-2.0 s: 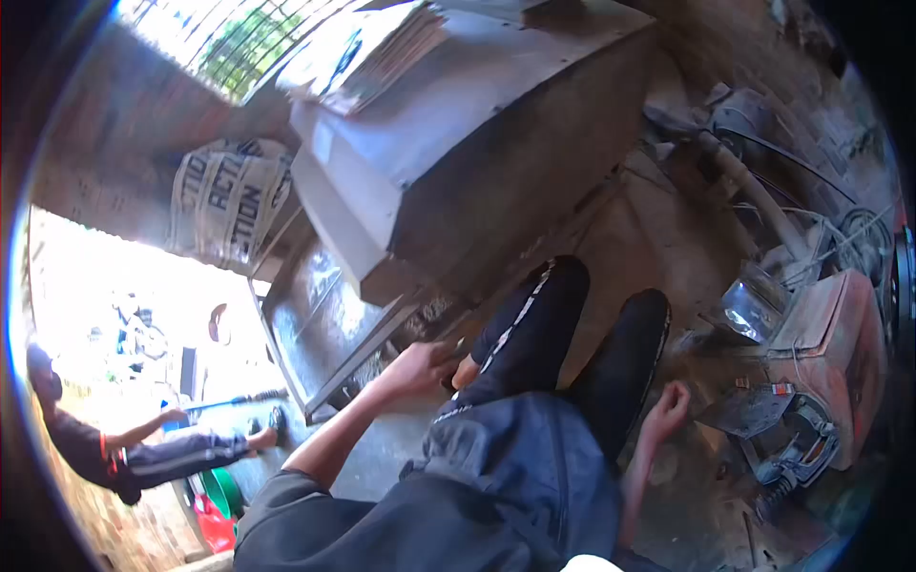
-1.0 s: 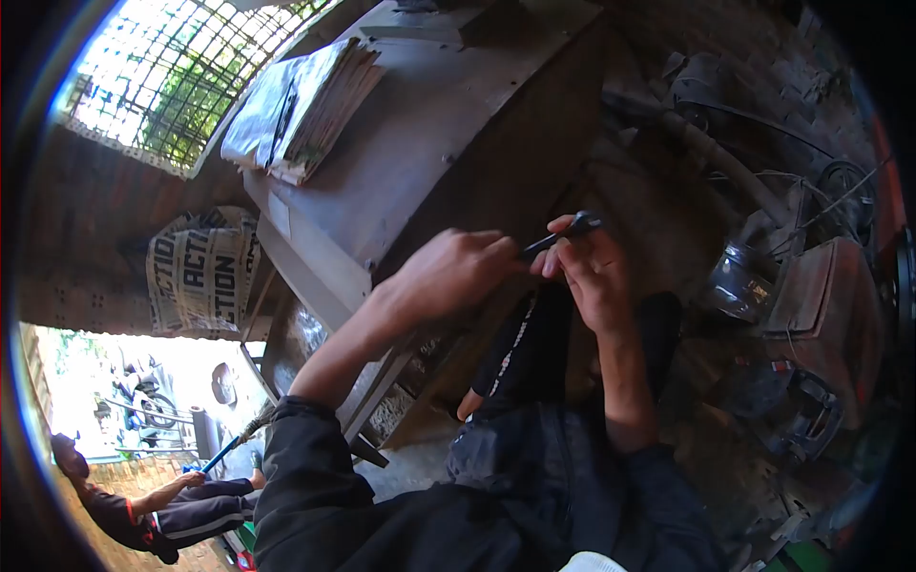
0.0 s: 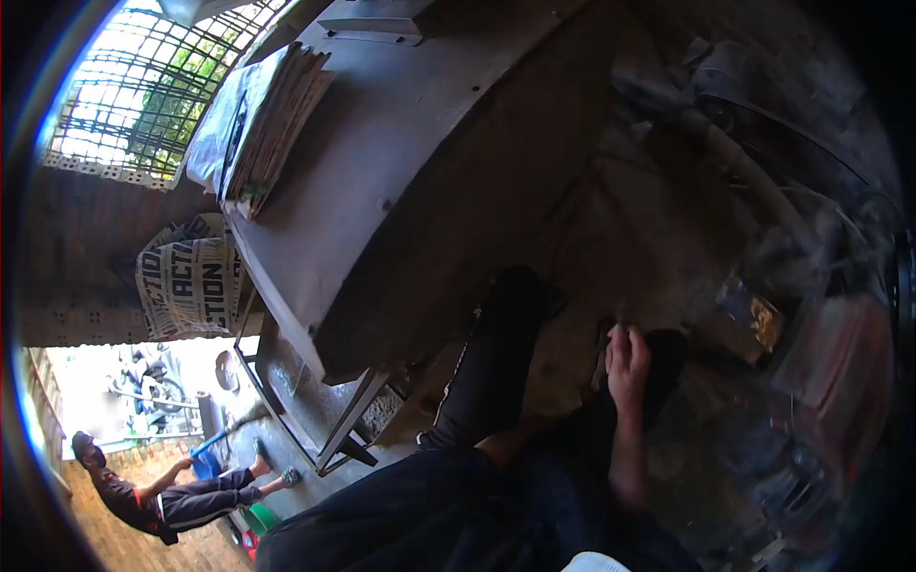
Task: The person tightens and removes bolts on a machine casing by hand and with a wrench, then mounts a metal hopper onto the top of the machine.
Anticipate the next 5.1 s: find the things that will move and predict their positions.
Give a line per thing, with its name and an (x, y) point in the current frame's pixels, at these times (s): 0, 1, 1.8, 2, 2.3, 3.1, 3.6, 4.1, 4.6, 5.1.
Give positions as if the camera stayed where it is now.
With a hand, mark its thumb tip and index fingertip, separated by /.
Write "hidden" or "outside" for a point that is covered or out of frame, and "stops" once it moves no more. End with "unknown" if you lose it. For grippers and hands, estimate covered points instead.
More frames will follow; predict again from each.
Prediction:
open-ended steel wrench: (621, 323) (413, 361) (346, 344) (344, 344) (344, 330) (297, 285) (302, 337) (334, 369) (340, 314) (297, 282)
small dark hex bolt: (313, 330) (313, 330) (313, 330) (313, 330) (311, 327) (332, 317) (329, 320) (316, 327) (307, 327) (332, 313)
left hand: (553, 377)/(542, 374) (362, 427)/(357, 422) (323, 337)/(303, 318) (326, 338)/(307, 317) (325, 335)/(308, 318) (324, 324)/(297, 326) (231, 361)/(248, 355) (310, 346)/(298, 330) (317, 335)/(307, 328) (281, 344)/(270, 337)
right hand: (618, 330)/(610, 336) (428, 372)/(437, 379) (352, 341)/(366, 350) (347, 343)/(362, 348) (347, 325)/(362, 331) (266, 256)/(273, 234) (265, 365)/(258, 360) (350, 418)/(338, 405) (364, 314)/(369, 281) (265, 262)/(276, 239)

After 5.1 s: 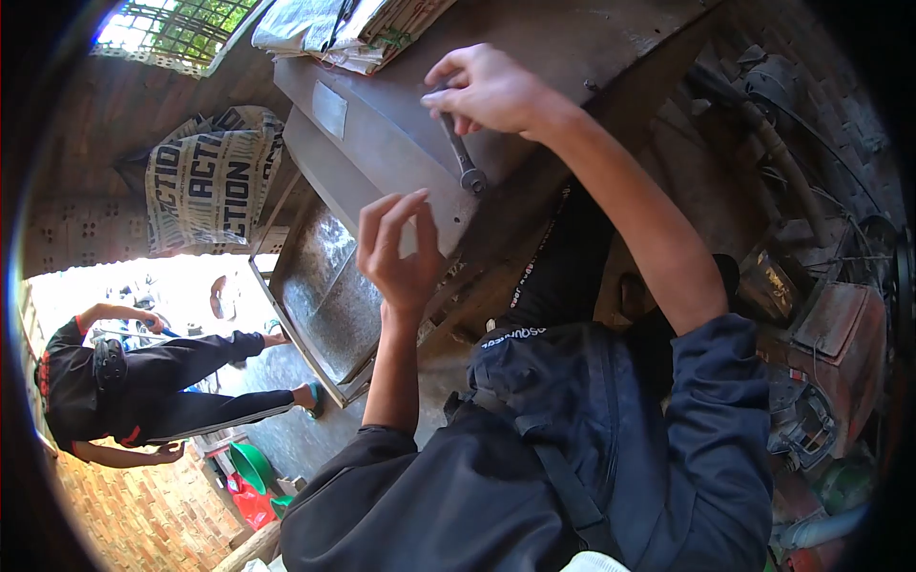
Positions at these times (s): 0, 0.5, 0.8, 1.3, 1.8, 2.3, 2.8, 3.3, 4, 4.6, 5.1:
open-ended steel wrench: (454, 137) (460, 191) (464, 228) (542, 204) (547, 137) (591, 159) (591, 176) (589, 185) (562, 207) (535, 213) (531, 212)
left hand: (420, 205)/(419, 190) (326, 206)/(323, 195) (336, 206)/(336, 196) (432, 184)/(435, 172) (471, 199)/(472, 177) (485, 193)/(470, 182) (480, 187)/(467, 178) (477, 194)/(474, 182) (479, 192)/(466, 184) (455, 186)/(444, 185) (456, 187)/(447, 185)
right hand: (424, 103)/(430, 88) (386, 203)/(383, 194) (451, 282)/(445, 272) (568, 233)/(553, 220) (578, 152)/(564, 144) (622, 184)/(609, 174) (617, 206)/(606, 192) (618, 219)/(606, 199) (596, 240)/(581, 223) (568, 250)/(556, 230) (558, 247)/(546, 227)

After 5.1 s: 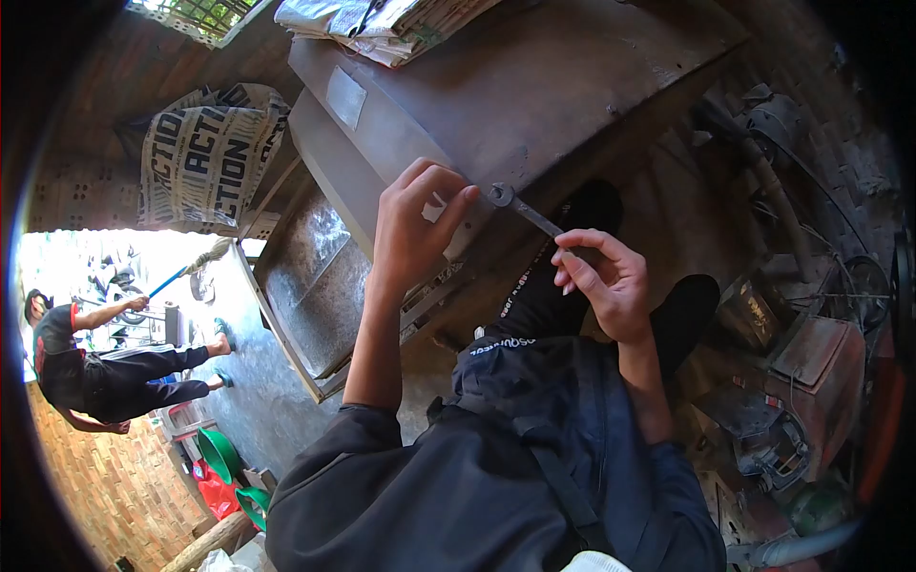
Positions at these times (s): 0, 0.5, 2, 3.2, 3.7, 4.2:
open-ended steel wrench: (545, 225) (547, 217) hidden (683, 297) (681, 303) (680, 306)
left hand: (473, 191)/(464, 188) (477, 192)/(469, 186) (415, 186)/(417, 179) (509, 194)/(494, 189) (503, 203)/(490, 189) (514, 187)/(490, 184)
right hand: (568, 261)/(558, 241) (576, 244)/(562, 229) (492, 285)/(510, 284) (701, 290)/(692, 297) (697, 295)/(690, 303) (696, 298)/(688, 306)

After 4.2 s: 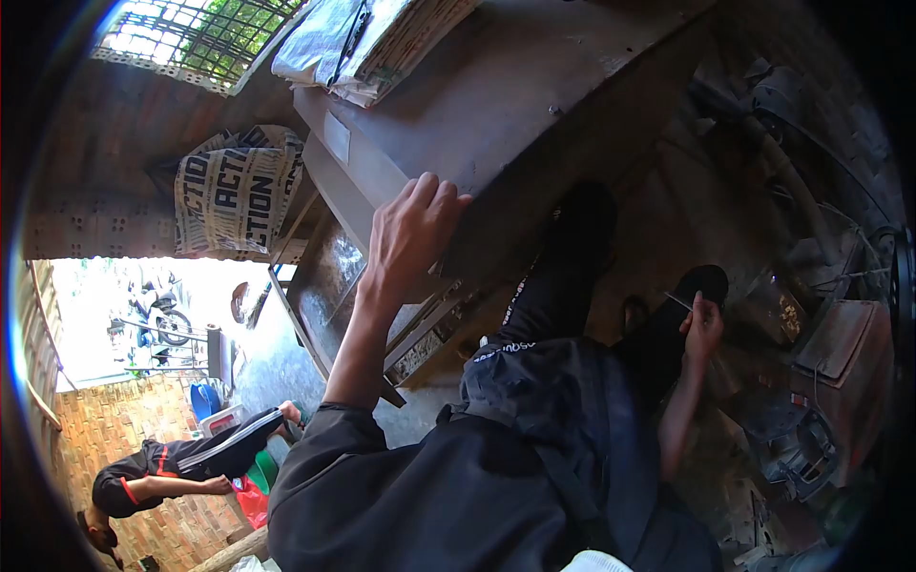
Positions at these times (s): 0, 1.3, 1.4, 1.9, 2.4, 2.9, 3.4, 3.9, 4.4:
left hand: (467, 202)/(444, 203) (458, 211)/(434, 212) (460, 207)/(434, 210) (453, 216)/(442, 207) (452, 208)/(440, 210) (465, 205)/(441, 212) (451, 216)/(436, 213) (457, 205)/(439, 203) (452, 204)/(428, 210)

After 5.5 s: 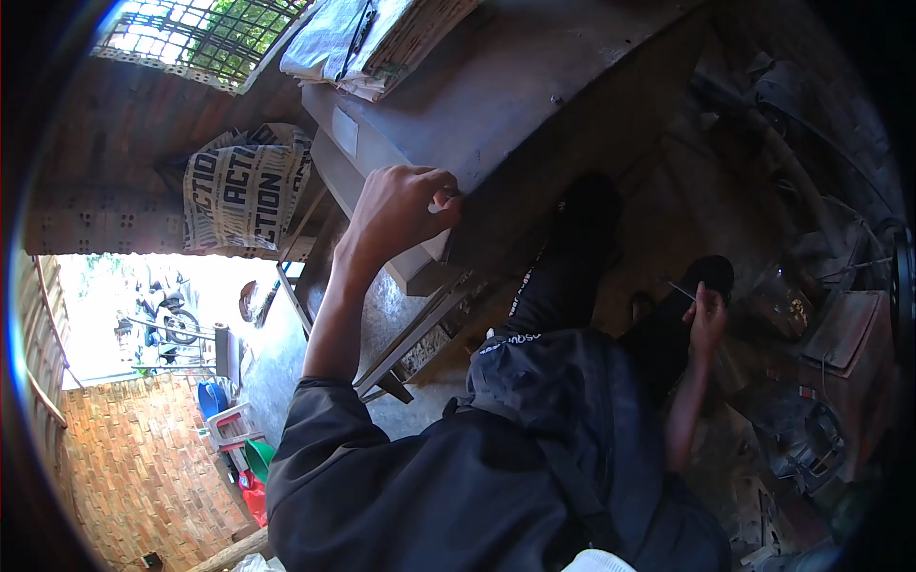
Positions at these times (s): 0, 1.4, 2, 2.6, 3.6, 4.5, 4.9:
open-ended steel wrench: (688, 293) (689, 291) (698, 277) (612, 132) (594, 128) stops
small dark hex bolt: (448, 194) hidden (435, 109) (430, 85) stops
left hand: (453, 201)/(450, 193) (458, 113)/(469, 107) (455, 102)/(450, 97) (555, 119)/(556, 88) (553, 107)/(556, 89) stops
right hand: (702, 285)/(697, 293) (707, 283)/(700, 294) (710, 280)/(704, 278) (643, 141)/(635, 146) (615, 135)/(614, 144) (615, 124)/(620, 130) (616, 123)/(626, 131)

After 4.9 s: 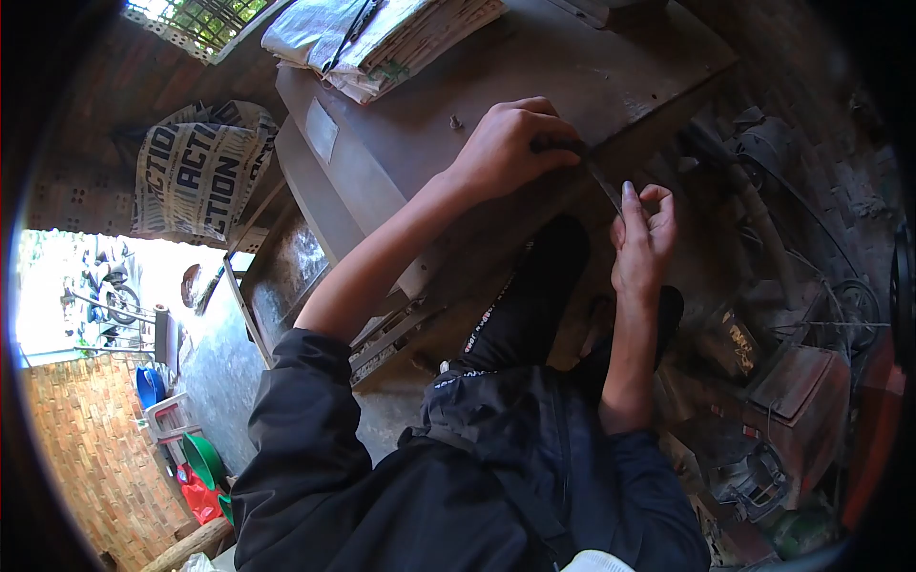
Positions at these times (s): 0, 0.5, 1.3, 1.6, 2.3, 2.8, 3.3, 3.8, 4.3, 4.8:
open-ended steel wrench: (605, 186) (623, 145) (588, 112) (556, 112) (545, 153) (594, 195) (617, 179) (611, 183) stops
left hand: (571, 158)/(576, 136) (575, 156)/(570, 138) (556, 110)/(541, 109) (503, 71)/(498, 77) (428, 107)/(424, 102) (427, 105)/(421, 101) (445, 95)/(435, 69) unknown
right hand: (631, 188)/(636, 196) (638, 117)/(652, 128) (569, 71)/(594, 63) (504, 68)/(526, 46) (473, 179)/(464, 151) (592, 245)/(594, 227) (644, 213)/(637, 199) (637, 215)/(628, 203) (639, 217)/(632, 206) (633, 221)/(628, 208)

